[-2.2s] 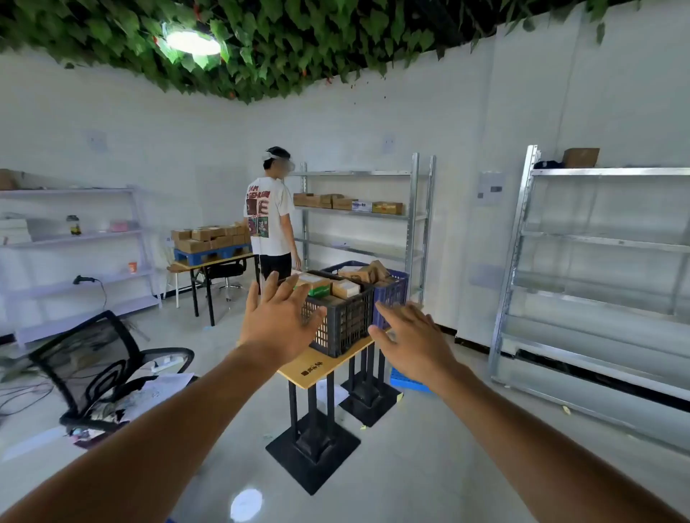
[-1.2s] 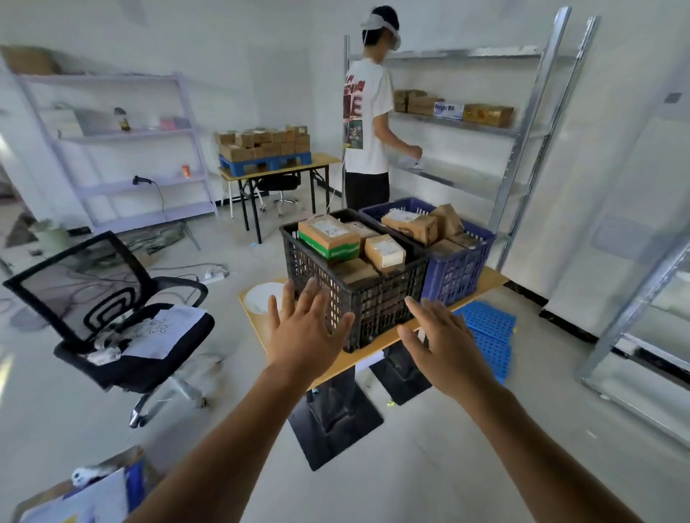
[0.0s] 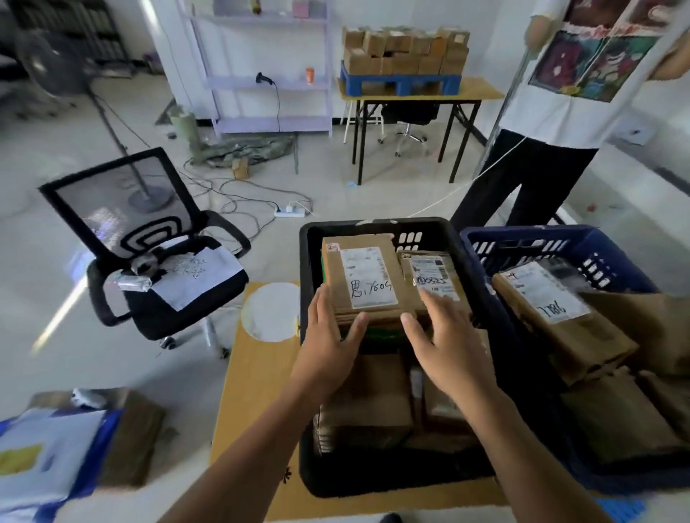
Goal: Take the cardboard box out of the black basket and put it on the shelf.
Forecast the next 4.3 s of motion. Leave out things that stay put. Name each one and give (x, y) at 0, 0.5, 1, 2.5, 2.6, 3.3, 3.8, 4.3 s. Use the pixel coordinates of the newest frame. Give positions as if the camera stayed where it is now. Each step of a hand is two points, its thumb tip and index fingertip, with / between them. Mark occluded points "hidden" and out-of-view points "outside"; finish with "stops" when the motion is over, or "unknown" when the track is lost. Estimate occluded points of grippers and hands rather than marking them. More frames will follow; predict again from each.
cardboard box with green tape: (364, 281) (364, 274) (388, 288) hidden hidden hidden hidden hidden
left hand: (366, 313)/(327, 279) (364, 304)/(326, 281) (364, 337)/(337, 283) unknown
right hand: (406, 312)/(422, 282) (392, 295)/(400, 282) (408, 356)/(445, 313) unknown

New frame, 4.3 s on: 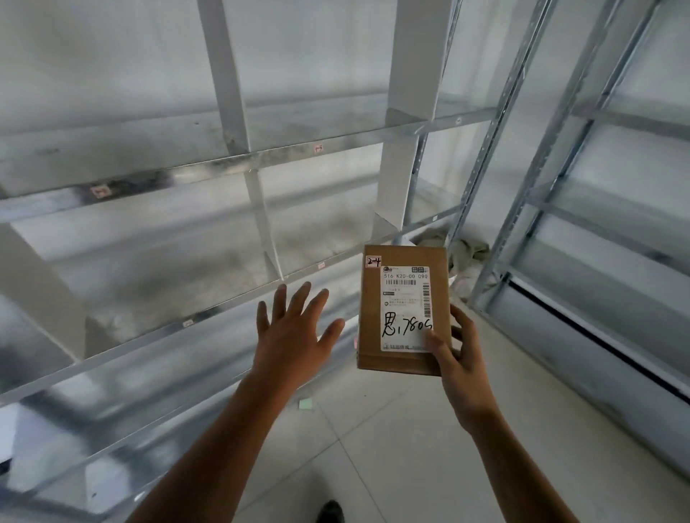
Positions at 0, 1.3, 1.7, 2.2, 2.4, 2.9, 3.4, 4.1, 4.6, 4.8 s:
cardboard box with green tape: (404, 310) (493, 264) (457, 240) (438, 217) (423, 206) (403, 210) (389, 210) (397, 205) (397, 205) hidden
left hand: (339, 318)/(324, 286) (484, 234)/(475, 227) (467, 204)/(461, 190) (447, 185)/(423, 173) (436, 191)/(417, 177) (436, 165)/(415, 167) (422, 167)/(405, 173) (447, 197)/(423, 200) (444, 323)/(415, 339) (431, 400)/(408, 429)
right hand: (427, 330)/(444, 303) (528, 243)/(532, 237) (488, 213)/(490, 209) (467, 182)/(462, 183) (457, 169)/(452, 177) (440, 173)/(431, 174) (430, 176)/(426, 171) (449, 201)/(434, 197) (441, 302)/(410, 301) (424, 358)/(393, 363)

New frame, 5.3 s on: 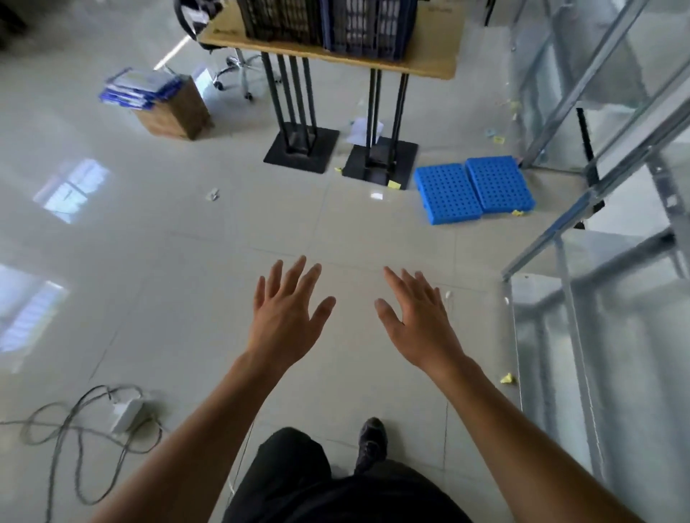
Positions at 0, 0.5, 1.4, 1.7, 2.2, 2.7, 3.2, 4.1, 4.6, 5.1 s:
small cardboard box with white label: hidden hidden outside outside outside outside outside (245, 44) (188, 157) (221, 263)
left hand: (330, 296)/(315, 263) (241, 172)/(234, 158) outside outside outside outside outside (247, 27)/(269, 25) (210, 120)/(241, 131) (262, 222)/(293, 242)
right hand: (381, 299)/(388, 267) (287, 172)/(292, 152) outside outside outside outside outside (227, 34)/(245, 42) (165, 137)/(179, 169) (202, 247)/(202, 278)

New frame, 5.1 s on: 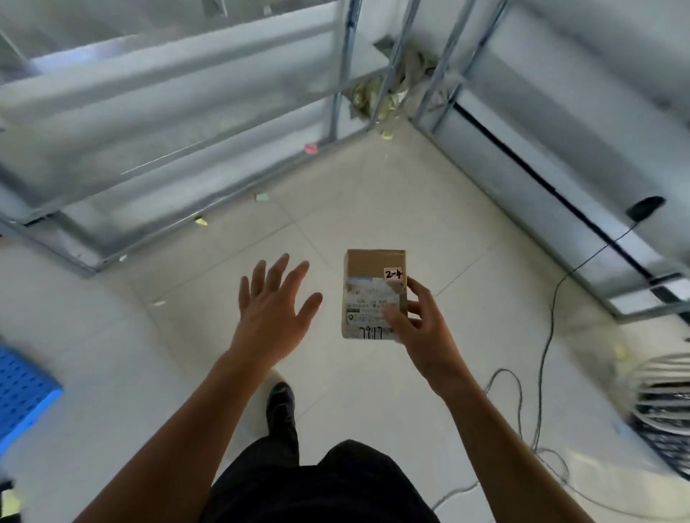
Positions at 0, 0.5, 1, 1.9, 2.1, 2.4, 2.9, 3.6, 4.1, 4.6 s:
small cardboard box with white label: (375, 294) (428, 178) (478, 95) outside outside outside outside outside stops
left hand: (315, 293)/(302, 260) (381, 169)/(372, 151) (454, 72)/(441, 60) outside outside outside outside outside outside outside
right hand: (387, 307)/(400, 278) (437, 183)/(454, 168) (489, 97)/(501, 85) outside outside outside outside outside outside outside

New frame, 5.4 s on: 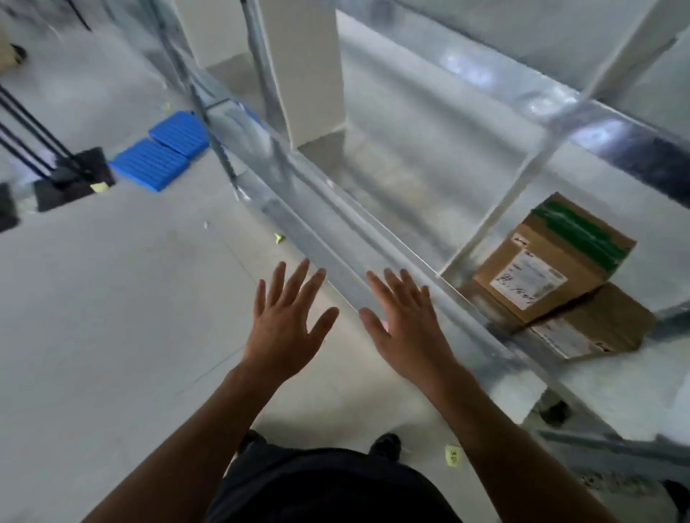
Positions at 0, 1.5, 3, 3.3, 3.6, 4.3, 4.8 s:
left hand: (336, 309)/(322, 268) outside outside outside outside outside outside
right hand: (363, 306)/(370, 270) outside outside outside outside outside outside

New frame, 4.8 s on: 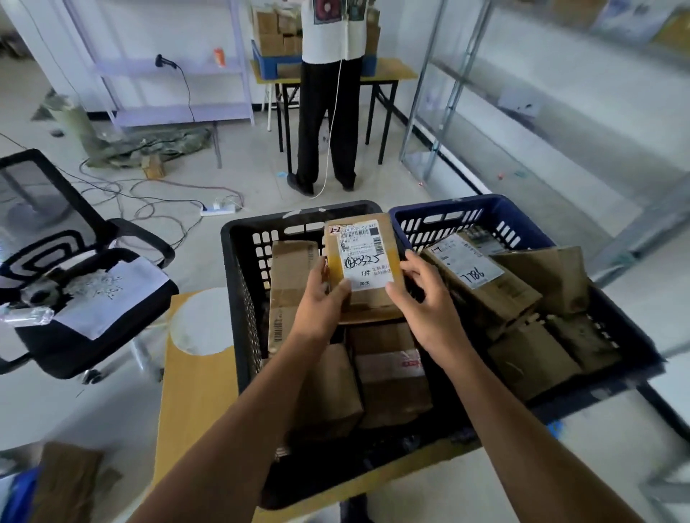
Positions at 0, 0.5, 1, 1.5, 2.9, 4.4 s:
cardboard box with yellow tape: (363, 266) (480, 365) outside outside hidden outside
left hand: (350, 280)/(325, 257) (436, 406)/(415, 325) outside outside unknown
right hand: (384, 283)/(398, 256) (503, 406)/(533, 362) outside outside unknown

